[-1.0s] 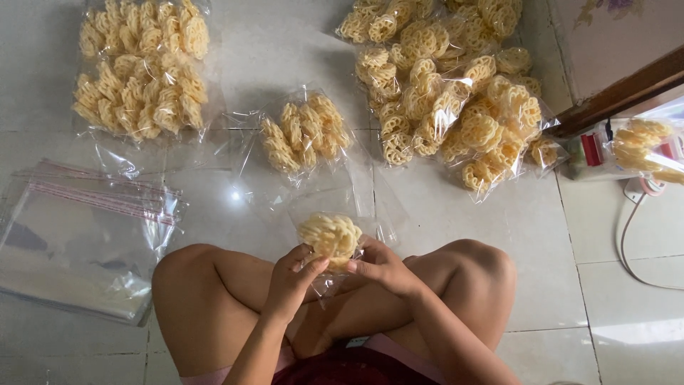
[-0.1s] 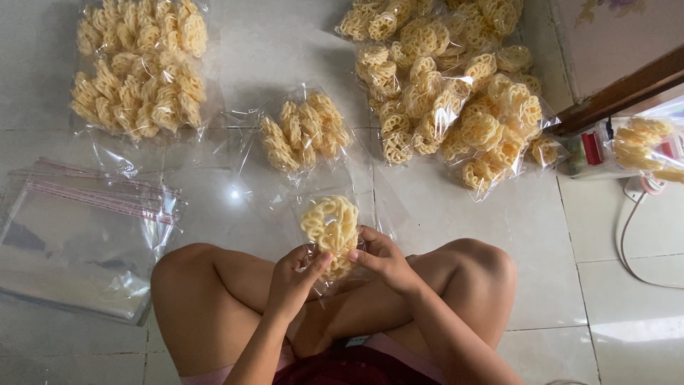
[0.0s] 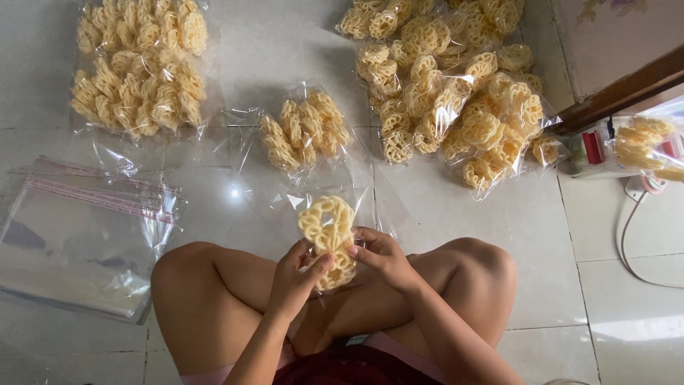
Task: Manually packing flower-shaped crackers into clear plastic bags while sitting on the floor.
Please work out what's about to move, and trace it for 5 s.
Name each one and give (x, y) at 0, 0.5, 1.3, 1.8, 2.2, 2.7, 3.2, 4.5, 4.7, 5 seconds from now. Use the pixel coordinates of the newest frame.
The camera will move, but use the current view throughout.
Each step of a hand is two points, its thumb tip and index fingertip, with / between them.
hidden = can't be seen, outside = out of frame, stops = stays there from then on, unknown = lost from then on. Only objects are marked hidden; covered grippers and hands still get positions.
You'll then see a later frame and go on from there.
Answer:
small clear packet of flower crackers: (329, 240) (330, 241) (325, 225) (336, 231) (334, 231) (341, 235) (341, 235) (322, 235) stops
left hand: (329, 254)/(332, 252) (323, 250)/(322, 252) (320, 245)/(322, 233) (331, 255)/(318, 231) (325, 250)/(320, 236) (332, 257)/(326, 239) (332, 256)/(324, 236) (320, 252)/(317, 231) stops
right hand: (349, 250)/(336, 238) (350, 249)/(342, 239) (363, 229)/(361, 233) (353, 241)/(347, 237) (357, 237)/(348, 233) (362, 233)/(355, 230) (363, 232)/(357, 231) (346, 248)/(336, 233) stops

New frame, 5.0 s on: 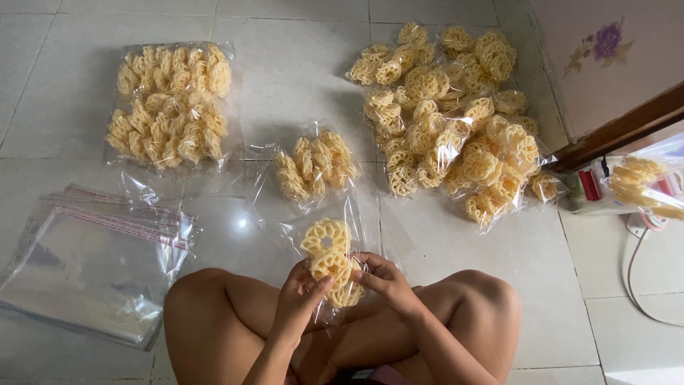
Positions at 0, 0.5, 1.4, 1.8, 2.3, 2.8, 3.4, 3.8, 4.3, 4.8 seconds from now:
small clear packet of flower crackers: (332, 262) (318, 250) (407, 216) (412, 219) (410, 300) (386, 277) (300, 236) (285, 202) (285, 199) (280, 185)
large clear bag partly filled with cracker packets: (321, 202) (321, 202) (321, 205) (319, 207) (316, 210) (318, 207) (313, 208) (308, 208) (316, 204) (312, 191)
left hand: (329, 278)/(323, 259) (319, 270)/(312, 258) (339, 301)/(334, 263) (349, 311)/(340, 278) (331, 286)/(326, 292) (329, 285)/(324, 297) (346, 294)/(341, 297) (362, 301)/(355, 304) (262, 199)/(272, 213) (271, 208)/(281, 209)
right hand: (355, 272)/(345, 259) (350, 284)/(346, 277) (432, 234)/(421, 226) (438, 235)/(426, 225) (441, 274)/(442, 282) (409, 262)/(416, 275) (320, 263)/(321, 258) (291, 228)/(300, 220) (299, 234)/(289, 221) (295, 215)/(289, 207)

